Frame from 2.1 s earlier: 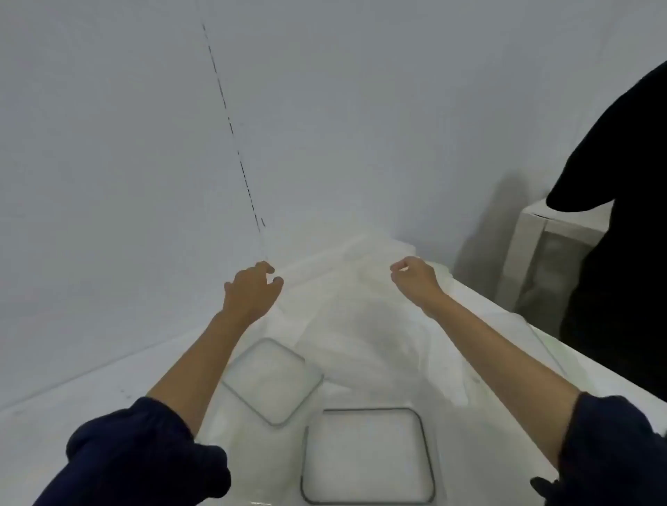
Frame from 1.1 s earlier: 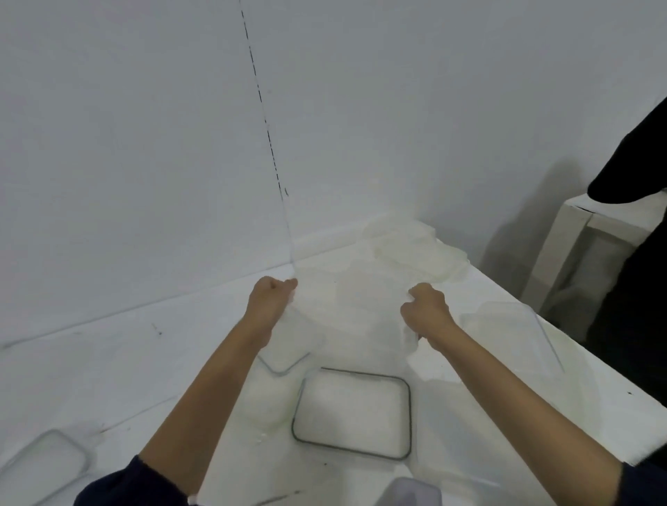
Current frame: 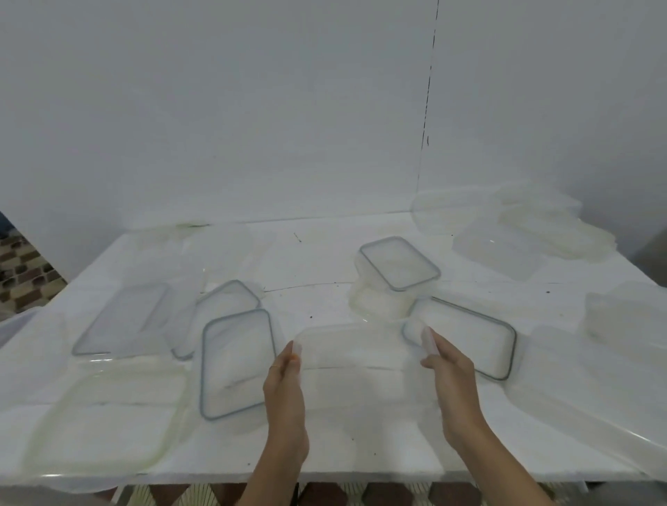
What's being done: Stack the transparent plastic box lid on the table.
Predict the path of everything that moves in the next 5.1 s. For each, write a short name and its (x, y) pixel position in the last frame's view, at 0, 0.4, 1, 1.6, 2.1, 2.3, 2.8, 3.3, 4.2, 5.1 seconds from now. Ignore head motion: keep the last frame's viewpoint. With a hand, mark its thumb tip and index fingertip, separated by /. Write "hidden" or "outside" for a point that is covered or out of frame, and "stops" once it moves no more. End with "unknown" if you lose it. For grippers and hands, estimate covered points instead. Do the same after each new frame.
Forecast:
large clear plastic box: (363, 367) (360, 380) (360, 375) (371, 388) stops
clear lid with pale green rim: (558, 232) (558, 232) (558, 232) (558, 232) (558, 232) (558, 232) (558, 232) (558, 232) (557, 231) (565, 197)
small clear plastic box: (537, 203) (537, 203) (537, 203) (537, 203) (537, 203) (537, 203) (535, 202) (475, 195) hidden hidden
left hand: (299, 349)/(297, 340) (298, 356)/(299, 346) (301, 357)/(299, 343) (404, 236)/(413, 219) (547, 191)/(551, 184) (543, 190)/(532, 185) (542, 196)/(513, 195) (471, 191)/(454, 188) (542, 205)/(519, 202) (528, 158)/(505, 170)
right hand: (424, 363)/(423, 326) (425, 382)/(422, 343) (432, 372)/(424, 335) (525, 288)/(511, 268) (658, 220)/(645, 220) (624, 212)/(623, 216) (567, 199)/(564, 203) (512, 193)/(508, 194) (604, 241)/(622, 250) (635, 201)/(633, 198)

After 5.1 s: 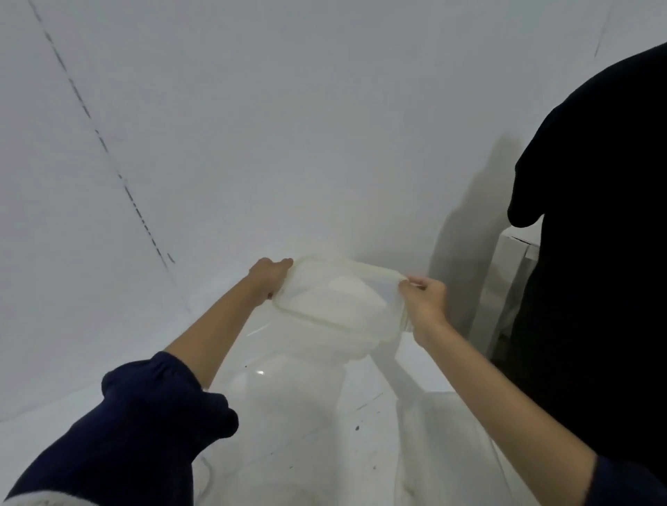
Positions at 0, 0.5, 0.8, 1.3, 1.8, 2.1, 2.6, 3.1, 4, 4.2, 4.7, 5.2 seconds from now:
clear lid with pale green rim: (340, 298) (182, 431) outside outside outside outside outside outside outside outside outside outside
left hand: (292, 258)/(278, 270) (79, 396)/(82, 434) outside outside outside outside outside outside outside unknown
right hand: (401, 285)/(400, 279) (272, 354)/(264, 346) outside outside outside outside outside outside outside outside outside outside

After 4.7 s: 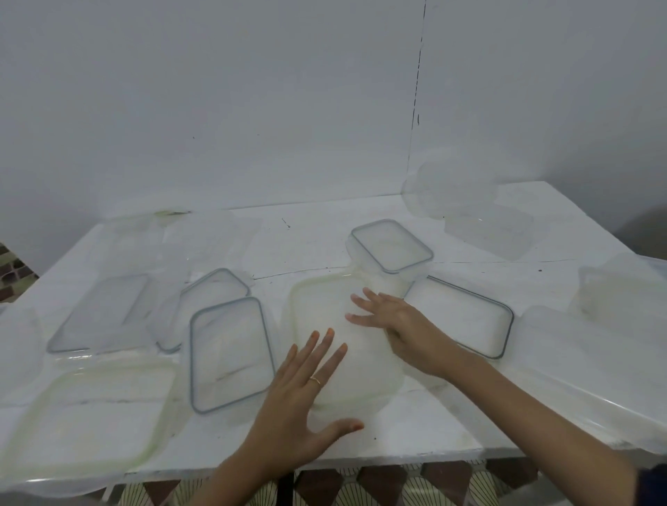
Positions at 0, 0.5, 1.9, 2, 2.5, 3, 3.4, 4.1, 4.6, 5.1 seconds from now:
large clear plastic box: (346, 360) (339, 343) (342, 332) (341, 332) (336, 325) (326, 319) (332, 316) (332, 331) (342, 325) (338, 251)
clear lid with pale green rim: (344, 339) (337, 323) (343, 309) (342, 309) (334, 304) (326, 296) (330, 297) (333, 314) (343, 302) (337, 226)
left hand: (365, 421)/(348, 343) (346, 381)/(334, 313) (338, 357)/(323, 291) (339, 354)/(323, 292) (337, 349)/(317, 293) (334, 358)/(322, 298) (344, 353)/(332, 297) (367, 346)/(369, 326) (289, 292)/(283, 291) (283, 223)/(275, 219)
right hand: (391, 324)/(346, 310) (340, 387)/(336, 311) (353, 353)/(349, 291) (351, 354)/(350, 294) (350, 341)/(341, 297) (346, 329)/(329, 296) (341, 354)/(336, 303) (413, 328)/(367, 304) (396, 303)/(405, 284) (391, 226)/(394, 211)

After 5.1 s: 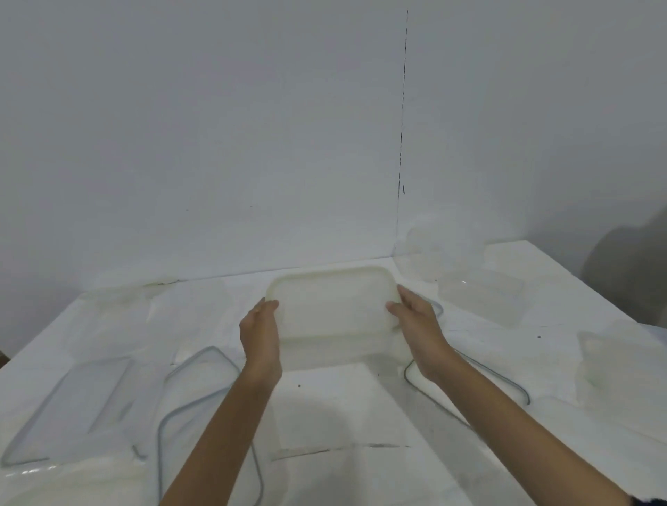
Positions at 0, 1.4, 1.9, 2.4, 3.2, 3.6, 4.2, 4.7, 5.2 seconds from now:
large clear plastic box: (336, 332) (333, 271) stops
clear lid with pale green rim: (333, 305) (333, 260) stops
small clear plastic box: (443, 245) (443, 245) (443, 245) (452, 250) (405, 243) (369, 332) (352, 411) stops
left hand: (277, 303)/(268, 296) (301, 264)/(299, 263) (332, 234)/(332, 220) (436, 224)/(423, 227) (363, 219)/(382, 235) (323, 290)/(343, 301) (287, 375)/(311, 376) (294, 385)/(300, 371) (292, 383)/(306, 375)
right hand: (388, 303)/(389, 285) (367, 261)/(371, 255) (404, 235)/(392, 226) (476, 230)/(476, 232) (459, 221)/(447, 214) (421, 321)/(422, 320) (407, 402)/(400, 370) (395, 370)/(382, 354) (401, 374)/(382, 358)

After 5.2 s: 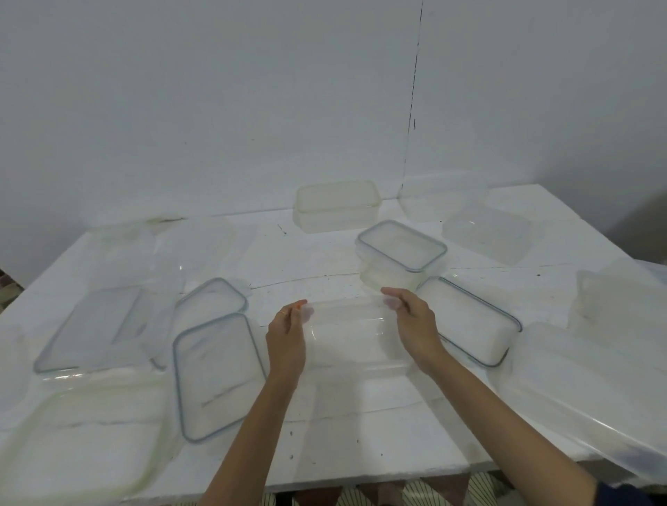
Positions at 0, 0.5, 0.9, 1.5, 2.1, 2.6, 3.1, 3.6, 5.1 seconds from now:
small clear plastic box: (354, 338) (348, 349) (348, 349) (348, 349) (348, 349) (348, 349) (348, 349) (348, 349) (334, 350)
small clear lid with blue rim: (401, 245) (401, 245) (402, 248) (402, 248) (369, 264) (356, 311) (353, 330) (353, 331) (336, 327)
left hand: (295, 309)/(309, 302) (328, 234)/(335, 231) (376, 223)/(372, 230) (368, 215)/(360, 235) (328, 231)/(315, 247) (293, 281)/(290, 310) (290, 303)/(294, 320) (302, 298)/(306, 300) (359, 366)/(336, 334)
right hand: (400, 303)/(382, 289) (448, 250)/(447, 252) (441, 251)/(450, 255) (437, 240)/(442, 246) (411, 245)/(414, 254) (390, 277)/(393, 278) (386, 291)/(388, 290) (390, 292)/(389, 291) (386, 329)/(352, 308)

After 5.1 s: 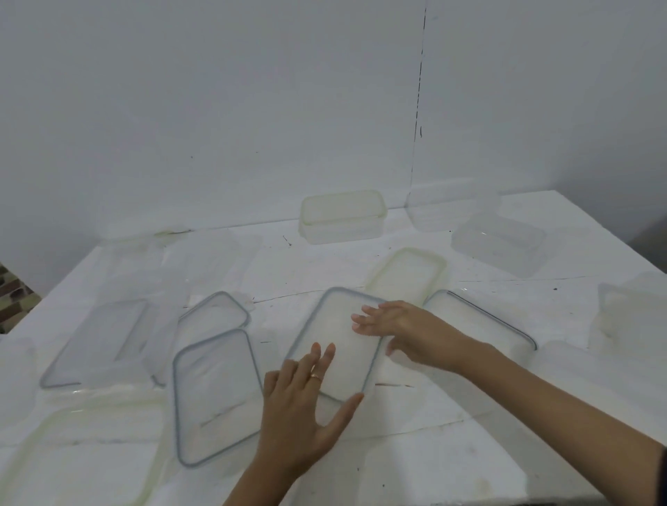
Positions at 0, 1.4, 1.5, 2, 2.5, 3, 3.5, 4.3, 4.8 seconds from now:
small clear plastic box: (339, 365) (359, 356) (356, 353) (352, 357) (349, 355) (352, 370) (353, 369) (348, 359) (347, 355)
small clear lid with blue rim: (338, 345) (357, 337) (354, 335) (351, 334) (346, 332) (349, 353) (346, 351) (343, 341) (346, 336)
left hand: (358, 390)/(337, 353) (362, 399)/(361, 338) (360, 387)/(361, 347) (351, 385)/(339, 319) (358, 376)/(338, 324) (364, 423)/(352, 347) (362, 414)/(349, 344) (370, 405)/(349, 339) (299, 326)/(285, 316)
right hand: (390, 346)/(354, 324) (417, 356)/(359, 322) (421, 331)/(362, 316) (361, 382)/(360, 311) (367, 371)/(358, 317) (380, 337)/(362, 308) (361, 421)/(352, 329) (368, 397)/(355, 332) (388, 354)/(404, 320)

